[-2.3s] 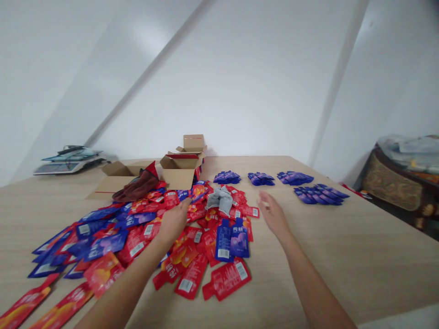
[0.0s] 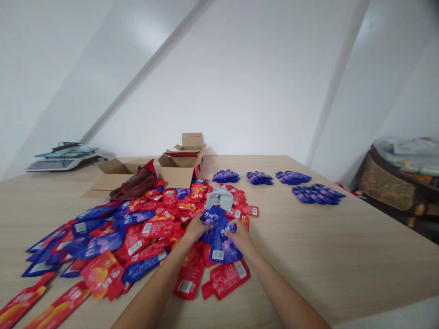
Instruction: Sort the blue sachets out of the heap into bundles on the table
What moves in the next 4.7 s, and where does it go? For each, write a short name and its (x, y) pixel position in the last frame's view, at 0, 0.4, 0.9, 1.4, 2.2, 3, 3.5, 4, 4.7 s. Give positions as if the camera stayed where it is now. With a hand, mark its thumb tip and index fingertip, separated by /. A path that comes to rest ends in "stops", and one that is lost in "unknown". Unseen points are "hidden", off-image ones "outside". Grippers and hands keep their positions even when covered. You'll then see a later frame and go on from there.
bunch of blue sachets: (226, 239) (224, 231) (224, 226) (227, 221) (235, 224) (243, 219) (238, 221) (243, 216) (244, 216)
blue sachet with barcode: (219, 243) (220, 234) hidden hidden hidden hidden hidden hidden hidden
blue sachet: (182, 194) (182, 194) (182, 194) (182, 194) (183, 192) (179, 209) (229, 221) hidden hidden
right hand: (227, 232)/(230, 227) (228, 222)/(231, 217) (232, 218)/(234, 215) (230, 213)/(234, 207) (234, 227)/(237, 215) (242, 221)/(240, 219) (239, 222)/(236, 219) (243, 218)/(237, 217) (244, 219)/(242, 215)

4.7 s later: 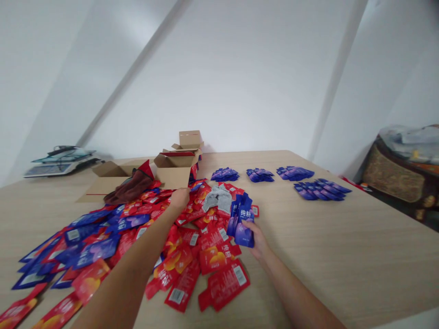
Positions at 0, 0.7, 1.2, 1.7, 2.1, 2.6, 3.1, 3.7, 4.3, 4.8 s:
bunch of blue sachets: (241, 220) (233, 231) (240, 224) (240, 226) (240, 227) (240, 226) (240, 225) (235, 224) (236, 230) (230, 231)
left hand: (188, 193)/(190, 194) (229, 206)/(227, 205) unknown
right hand: (242, 222)/(240, 218) (234, 234)/(233, 220) (242, 224)/(238, 220) (242, 224)/(238, 222) (243, 224)/(235, 223) (244, 223)/(239, 221) (246, 222)/(239, 219) (244, 223)/(240, 221) (242, 224)/(238, 225) (234, 227)/(235, 222)

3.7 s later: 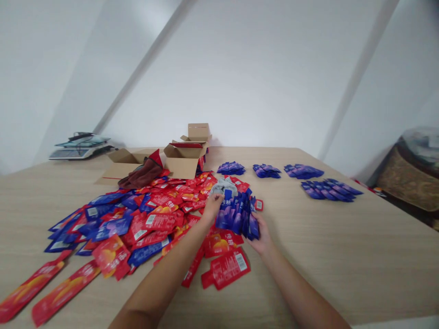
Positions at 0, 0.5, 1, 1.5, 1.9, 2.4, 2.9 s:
bunch of blue sachets: (239, 215) (239, 220) (234, 220) (236, 221) (235, 218) (237, 217) (253, 218)
left hand: (227, 196)/(227, 199) (237, 205)/(239, 208) (231, 208)/(229, 204) (225, 204)/(227, 205) (229, 205)/(228, 201) (229, 205)/(225, 199) (254, 219)/(245, 206)
right hand: (248, 214)/(244, 212) (245, 215)/(241, 216) (238, 217)/(239, 213) (241, 216)/(238, 217) (243, 215)/(241, 212) (247, 212)/(244, 211) (256, 216)/(255, 209)

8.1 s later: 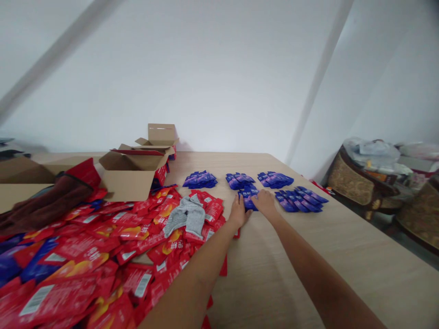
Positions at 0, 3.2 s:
bunch of blue sachets: (249, 197) (255, 208)
left hand: (251, 211)/(242, 195) (51, 227)/(51, 216)
right hand: (254, 197)/(259, 195) (255, 237)/(253, 227)

